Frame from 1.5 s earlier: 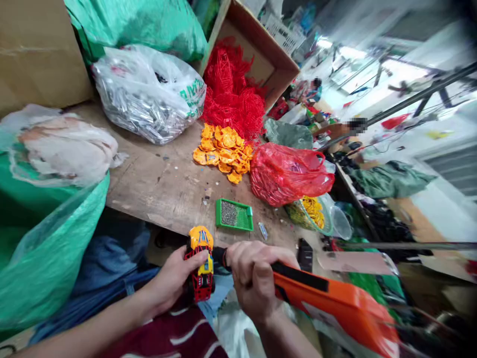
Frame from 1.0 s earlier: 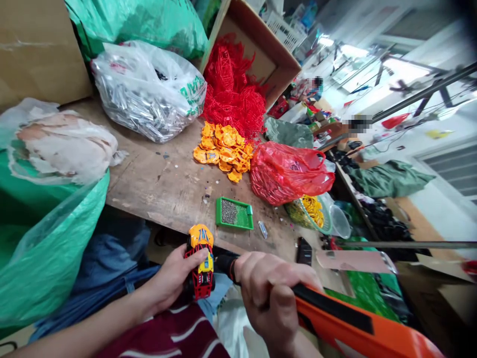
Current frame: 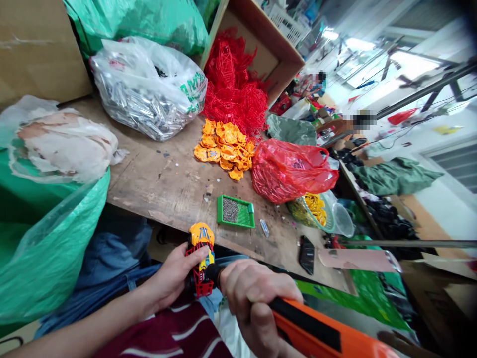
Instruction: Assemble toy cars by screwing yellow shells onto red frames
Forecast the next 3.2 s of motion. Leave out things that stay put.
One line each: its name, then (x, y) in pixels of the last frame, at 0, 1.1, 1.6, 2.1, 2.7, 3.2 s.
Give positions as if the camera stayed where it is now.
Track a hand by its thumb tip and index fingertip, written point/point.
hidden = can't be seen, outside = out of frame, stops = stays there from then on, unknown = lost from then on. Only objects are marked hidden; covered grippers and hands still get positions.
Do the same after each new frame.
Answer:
orange and black electric screwdriver: (306, 326) hidden hidden (285, 276) (305, 255) (299, 182)
left hand: (210, 248)/(209, 249) (210, 248)/(208, 250) (208, 248)/(208, 249) (201, 248)/(207, 249) (201, 255)/(204, 248) unknown

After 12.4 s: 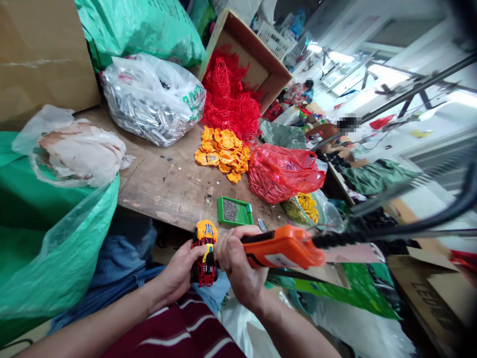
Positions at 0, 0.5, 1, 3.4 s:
orange and black electric screwdriver: (265, 249) (289, 203) (278, 169) (252, 113)
small silver and blue toy part: (262, 225) hidden hidden (270, 219)
left hand: (211, 246)/(213, 243) (204, 242)/(210, 242) (201, 241)/(210, 245) unknown
right hand: (234, 235)/(239, 240) (268, 200)/(269, 196) (266, 179)/(272, 174) (266, 221)/(267, 221)

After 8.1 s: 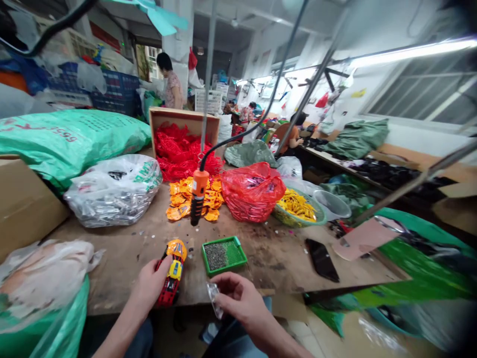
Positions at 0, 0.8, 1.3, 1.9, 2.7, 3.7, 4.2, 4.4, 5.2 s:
red and yellow toy car: (171, 272) (172, 272) (198, 263) stops
small silver and blue toy part: (215, 298) (212, 285) (201, 282) (189, 301) (204, 283) (215, 282) (216, 287) (215, 288) (215, 291)
left hand: (175, 255)/(174, 267) (168, 260)/(166, 259) (176, 298)/(173, 291) (194, 312)/(193, 319) (203, 288)/(202, 302) (213, 289)/(211, 303) (213, 295)/(211, 309) (213, 296)/(210, 311) (212, 298)/(208, 313)
right hand: (211, 299)/(213, 286) (207, 288)/(209, 275) (200, 283)/(204, 271) (191, 306)/(192, 290) (207, 280)/(209, 278) (219, 281)/(219, 278) (217, 285)/(220, 282) (217, 286)/(219, 283) (217, 288)/(218, 287)

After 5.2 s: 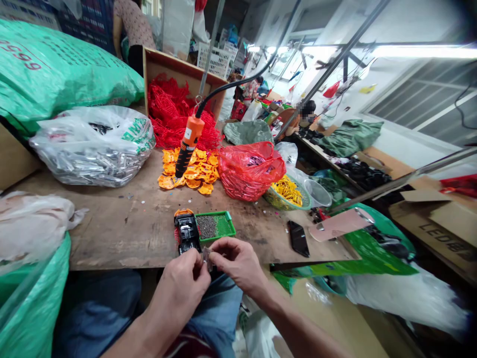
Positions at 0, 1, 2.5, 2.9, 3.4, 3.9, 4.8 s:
small silver and blue toy part: (206, 258) (206, 260) (194, 269) (197, 268) (193, 270) (194, 276) (200, 284)
left hand: (203, 263)/(199, 277) (204, 267)/(198, 280) (203, 279)/(201, 271) (207, 282)/(205, 272) (205, 282)/(204, 277) (208, 287)/(208, 283) (211, 301)/(213, 299)
right hand: (209, 255)/(210, 254) (210, 261)/(209, 260) (202, 284)/(198, 277) (205, 281)/(202, 275) (204, 276)/(199, 276) (204, 277)/(197, 279) (205, 287)/(203, 289)

